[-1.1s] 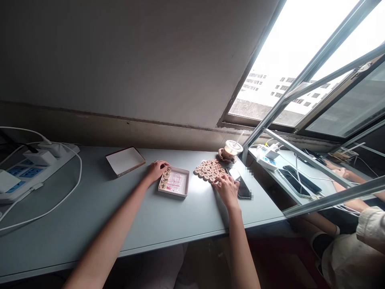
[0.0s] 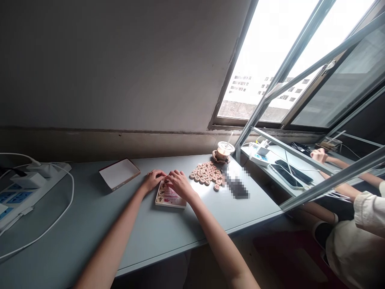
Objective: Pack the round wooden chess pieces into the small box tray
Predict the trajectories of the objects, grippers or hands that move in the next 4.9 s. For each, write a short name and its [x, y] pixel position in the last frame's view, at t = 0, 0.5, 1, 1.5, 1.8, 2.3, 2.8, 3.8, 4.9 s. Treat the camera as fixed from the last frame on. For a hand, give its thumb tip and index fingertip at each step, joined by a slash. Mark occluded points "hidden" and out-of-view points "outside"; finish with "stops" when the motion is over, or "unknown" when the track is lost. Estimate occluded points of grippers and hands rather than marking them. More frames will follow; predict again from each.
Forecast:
round wooden chess piece: [167, 181] [205, 184] [215, 185] [219, 187] [219, 187] hidden hidden hidden hidden
round wooden chess piece: [163, 186] [163, 186] [163, 186] [163, 186] [163, 186] [163, 186] [163, 186] [215, 188] [218, 185]
right hand: [167, 184]/[165, 179] [204, 186]/[204, 185] [214, 184]/[214, 185] [219, 187]/[221, 191] [219, 186]/[220, 189] [222, 185]/[223, 186] [222, 184]/[220, 184] [215, 189]/[215, 187] [217, 182]/[218, 184]

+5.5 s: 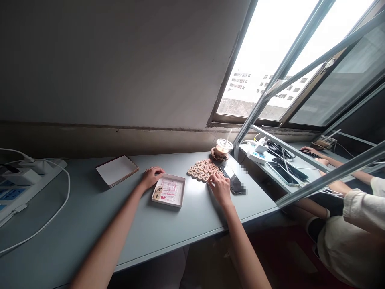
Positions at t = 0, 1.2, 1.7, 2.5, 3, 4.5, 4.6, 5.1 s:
small box tray: [168, 191] [165, 195] [166, 193] [166, 194] [161, 196] stops
round wooden chess piece: [159, 189] [169, 183] [219, 184] hidden hidden hidden hidden hidden
round wooden chess piece: [156, 195] [156, 195] [156, 195] [156, 195] [170, 190] [217, 186] stops
right hand: [209, 180]/[210, 181] [167, 188]/[169, 183] [219, 184]/[219, 185] [191, 188]/[188, 186] [167, 195]/[167, 189] [216, 189]/[213, 188] [215, 189]/[212, 189] [217, 192]/[213, 190]

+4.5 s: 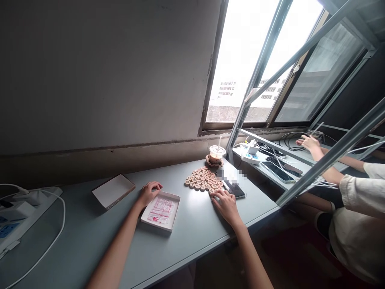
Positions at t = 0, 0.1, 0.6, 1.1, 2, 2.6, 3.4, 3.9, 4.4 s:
right hand: [214, 197]/[211, 197] [213, 197]/[210, 197] [215, 199]/[211, 198] [214, 200]/[211, 200] [207, 179]/[202, 173] [203, 171]/[200, 170] [194, 174]/[191, 170] [164, 207]/[161, 195] [167, 207]/[167, 210]

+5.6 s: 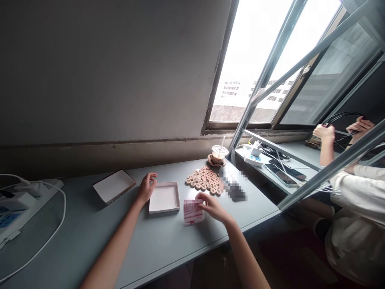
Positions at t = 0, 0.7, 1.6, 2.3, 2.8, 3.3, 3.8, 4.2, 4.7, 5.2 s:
small box tray: [164, 198] [164, 199] [164, 199] [164, 199] [164, 199] [164, 198] [164, 198] [164, 199] [168, 202] [170, 206]
folded red-printed chessboard sheet: [193, 211] [164, 198] [163, 198] [163, 199] [162, 199] [162, 199] [170, 204] stops
round wooden chess piece: hidden hidden hidden hidden hidden hidden [188, 182] [188, 181] [174, 184] [166, 190]
left hand: [155, 179]/[156, 176] [162, 186]/[161, 180] [161, 189]/[164, 183] [162, 188]/[165, 183] [162, 187]/[165, 183] [161, 188]/[165, 182] [160, 184]/[163, 181] [153, 182]/[153, 182] [161, 186]/[162, 186] [165, 185]/[168, 187]
right hand: [197, 204]/[197, 203] [170, 190]/[166, 187] [170, 191]/[166, 187] [167, 191]/[164, 186] [167, 193]/[164, 189] [165, 194]/[165, 189] [179, 180]/[175, 179] [191, 181]/[187, 181] [173, 186]/[173, 183] [168, 192]/[166, 189]

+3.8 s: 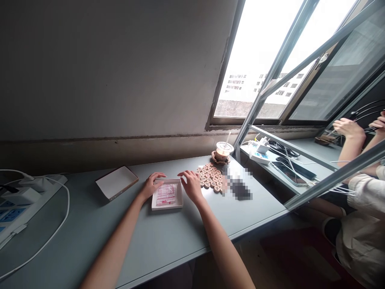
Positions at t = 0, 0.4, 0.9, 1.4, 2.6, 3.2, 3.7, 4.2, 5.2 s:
small box tray: [167, 195] [167, 196] [171, 199] [173, 203] [174, 202] [173, 203] [176, 201] stops
round wooden chess piece: [191, 180] [192, 178] [177, 181] [168, 187] [168, 187] [167, 188] [169, 187] hidden hidden
round wooden chess piece: hidden hidden hidden hidden [189, 175] [174, 188] stops
round wooden chess piece: hidden hidden hidden hidden hidden hidden [195, 180] [181, 185] [178, 186]
left hand: [163, 181]/[166, 178] [156, 179]/[156, 179] [164, 183]/[165, 183] [168, 182]/[171, 184] [170, 189]/[170, 185] [171, 187]/[171, 185] [171, 183]/[170, 181] [171, 185]/[172, 184] [175, 182]/[173, 181]
right hand: [182, 178]/[178, 176] [194, 178]/[190, 178] [175, 183]/[176, 181] [171, 189]/[168, 186] [188, 177]/[187, 176] [175, 189]/[174, 188] [194, 181]/[195, 179] [180, 187]/[179, 185] [198, 183]/[199, 181]

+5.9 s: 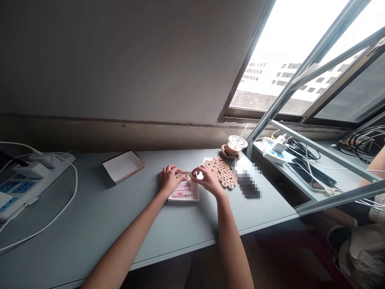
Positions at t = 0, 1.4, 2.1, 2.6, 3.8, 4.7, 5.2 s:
round wooden chess piece: hidden [200, 168] [175, 181] stops
round wooden chess piece: hidden hidden hidden [205, 171] [179, 183] stops
round wooden chess piece: hidden hidden hidden hidden [208, 175] [187, 181] [186, 183]
left hand: [184, 176]/[181, 173] [176, 173]/[177, 174] [176, 172]/[177, 174] [176, 182]/[179, 173] [180, 180]/[179, 174] [177, 176]/[178, 174] [173, 173]/[175, 167]
right hand: [192, 177]/[193, 175] [203, 171]/[199, 165] [175, 183]/[174, 182] [206, 172]/[206, 171] [207, 173]/[207, 172] [187, 183]/[185, 181] [211, 175]/[211, 173]

